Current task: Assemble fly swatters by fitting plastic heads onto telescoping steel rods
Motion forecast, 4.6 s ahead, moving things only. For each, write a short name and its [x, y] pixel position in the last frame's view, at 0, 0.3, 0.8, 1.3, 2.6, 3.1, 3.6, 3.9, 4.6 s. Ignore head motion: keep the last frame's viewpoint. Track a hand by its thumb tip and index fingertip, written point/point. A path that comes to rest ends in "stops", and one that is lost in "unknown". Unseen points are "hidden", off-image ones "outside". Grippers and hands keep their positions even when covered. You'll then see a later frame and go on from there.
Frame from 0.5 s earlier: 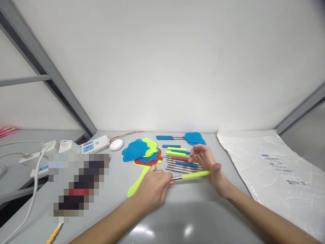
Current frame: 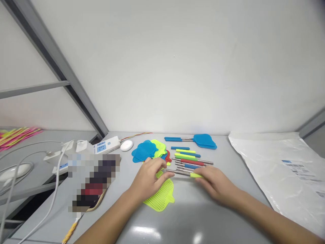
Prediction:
neon green mesh swatter head: [159, 195] [159, 195] [159, 195] [159, 195] [163, 192] [167, 192] [156, 217] [158, 221] [158, 194]
telescoping steel rod with neon green grip: [189, 174] [187, 165] [190, 174] [188, 165] [199, 168] [200, 169] [202, 184] [202, 185] [202, 178]
left hand: [172, 173]/[166, 171] [170, 171]/[166, 175] [173, 176]/[169, 181] [164, 161]/[163, 169] [175, 207]/[168, 202] [180, 195]/[177, 193] [178, 211]/[172, 194] [182, 208]/[173, 197] [175, 181]/[175, 184]
right hand: [197, 180]/[192, 177] [194, 170]/[191, 170] [199, 178]/[195, 172] [206, 165]/[207, 167] [209, 168]/[212, 178] [209, 173]/[208, 173] [207, 183]/[219, 184] [206, 183]/[218, 185] [207, 175]/[214, 180]

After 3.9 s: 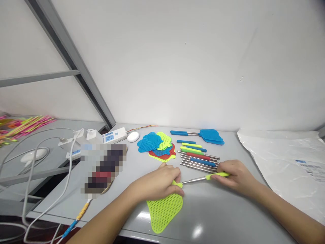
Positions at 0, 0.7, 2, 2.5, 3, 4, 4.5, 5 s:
neon green mesh swatter head: [164, 207] [165, 182] [161, 171] [160, 156] [167, 143] [158, 144] [158, 142] [152, 149]
telescoping steel rod with neon green grip: [207, 178] [208, 171] [206, 170] [202, 166] [201, 159] [198, 172] [197, 169] [197, 176]
left hand: [187, 197]/[178, 186] [181, 172]/[181, 175] [183, 171]/[182, 174] [184, 165]/[184, 153] [144, 145]/[145, 152] [173, 155]/[182, 155] [173, 153]/[185, 155] [177, 162]/[189, 162]
right hand: [212, 176]/[224, 179] [213, 168]/[220, 174] [211, 169]/[220, 174] [209, 168]/[214, 172] [212, 161]/[213, 169] [208, 180]/[206, 186] [207, 176]/[205, 184] [208, 187]/[212, 196]

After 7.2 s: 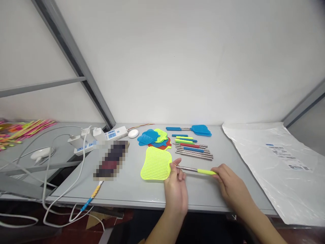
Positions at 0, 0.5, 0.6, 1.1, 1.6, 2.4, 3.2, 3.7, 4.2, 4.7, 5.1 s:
neon green mesh swatter head: [156, 164] [147, 165] [145, 166] [142, 160] [139, 159] [132, 151] [114, 148] [100, 151] [88, 145] [88, 146] [82, 149]
telescoping steel rod with neon green grip: [197, 170] [194, 174] [194, 177] [195, 173] [195, 176] [205, 173] [198, 169] [182, 165] [179, 161] [179, 161] [176, 162]
left hand: [172, 163]/[179, 158] [162, 165]/[169, 160] [160, 167]/[167, 162] [164, 163]/[173, 160] [167, 165]/[177, 168] [195, 166]/[203, 167] [163, 156]/[168, 156] [182, 161]/[190, 162] [176, 158]/[183, 161] [167, 156]/[174, 157] [180, 159]/[189, 161]
right hand: [215, 175]/[211, 174] [219, 180]/[215, 180] [220, 184]/[216, 182] [210, 180]/[210, 177] [208, 182]/[206, 181] [219, 178]/[216, 175] [228, 180]/[227, 179] [210, 168]/[209, 167] [204, 167]/[204, 168] [211, 166]/[209, 166] [195, 166]/[194, 165]

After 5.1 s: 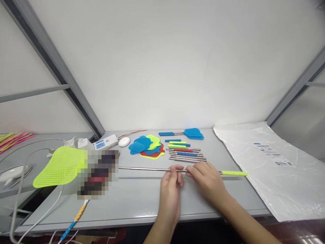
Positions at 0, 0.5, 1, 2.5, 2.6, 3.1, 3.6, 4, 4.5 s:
neon green mesh swatter head: [62, 167] [40, 162] [66, 172] [101, 192] [111, 190] [132, 180] [133, 173] [136, 172] [139, 168]
telescoping steel rod with neon green grip: [170, 170] [168, 167] [183, 168] [211, 162] [218, 165] [222, 168] [225, 166] [226, 168] [226, 170]
left hand: [174, 167]/[183, 168] [156, 162]/[164, 164] [176, 163]/[185, 164] [145, 176]/[154, 176] [151, 175]/[162, 174] [153, 171]/[160, 169] [122, 178]/[122, 177] [106, 182]/[122, 167] [133, 178]/[129, 168]
right hand: [190, 173]/[188, 172] [200, 169]/[200, 171] [199, 168]/[197, 168] [199, 167]/[200, 167] [198, 168]/[199, 171] [202, 170]/[204, 169] [212, 167]/[204, 163] [213, 167]/[205, 163] [208, 171]/[203, 166]

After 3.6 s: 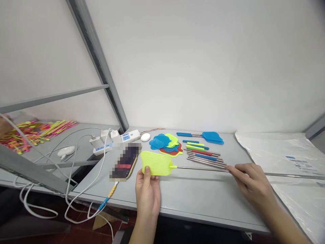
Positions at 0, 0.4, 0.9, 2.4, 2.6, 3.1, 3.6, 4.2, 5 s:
neon green mesh swatter head: [157, 164] [159, 164] [161, 161] [144, 149] [144, 150] [140, 155] [167, 160] [154, 154] [105, 144]
telescoping steel rod with neon green grip: [251, 173] [252, 175] [252, 178] [254, 172] [250, 173] [248, 173] [254, 184] [221, 176] [184, 161]
left hand: [148, 167]/[147, 166] [136, 167]/[147, 158] [156, 169]/[152, 159] [160, 162]/[158, 161] [157, 160]/[162, 163] [161, 156]/[165, 157] [191, 164]/[195, 164] [174, 159]/[179, 160] [160, 152]/[169, 160]
right hand: [235, 172]/[226, 167] [235, 172]/[228, 167] [230, 175]/[225, 170] [243, 170]/[242, 169] [242, 172]/[241, 170] [233, 173]/[232, 172] [214, 173]/[213, 173] [208, 173]/[211, 169] [220, 172]/[221, 175]

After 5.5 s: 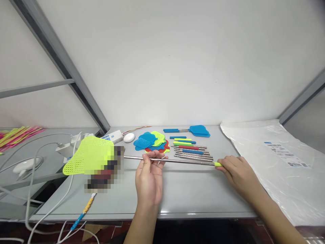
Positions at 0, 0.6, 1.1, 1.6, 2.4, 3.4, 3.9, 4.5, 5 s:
neon green mesh swatter head: [91, 155] [102, 163] [104, 167] [122, 160] [141, 154] [153, 159] [160, 157] [154, 165] [154, 162]
telescoping steel rod with neon green grip: [178, 161] [181, 166] [186, 167] [191, 167] [198, 167] [201, 172] [199, 169] [193, 165] [194, 164]
left hand: [145, 153]/[153, 154] [120, 161]/[131, 159] [127, 163]/[138, 161] [132, 160]/[144, 152] [155, 156]/[164, 152] [167, 160]/[168, 155] [174, 159]/[173, 154] [150, 159]/[150, 154] [147, 179]/[143, 159]
right hand: [219, 167]/[220, 167] [221, 169]/[217, 167] [225, 168]/[220, 166] [218, 171]/[214, 168] [214, 173]/[212, 171] [205, 176]/[204, 174] [199, 171]/[200, 172] [207, 167]/[202, 165] [213, 166]/[212, 168]

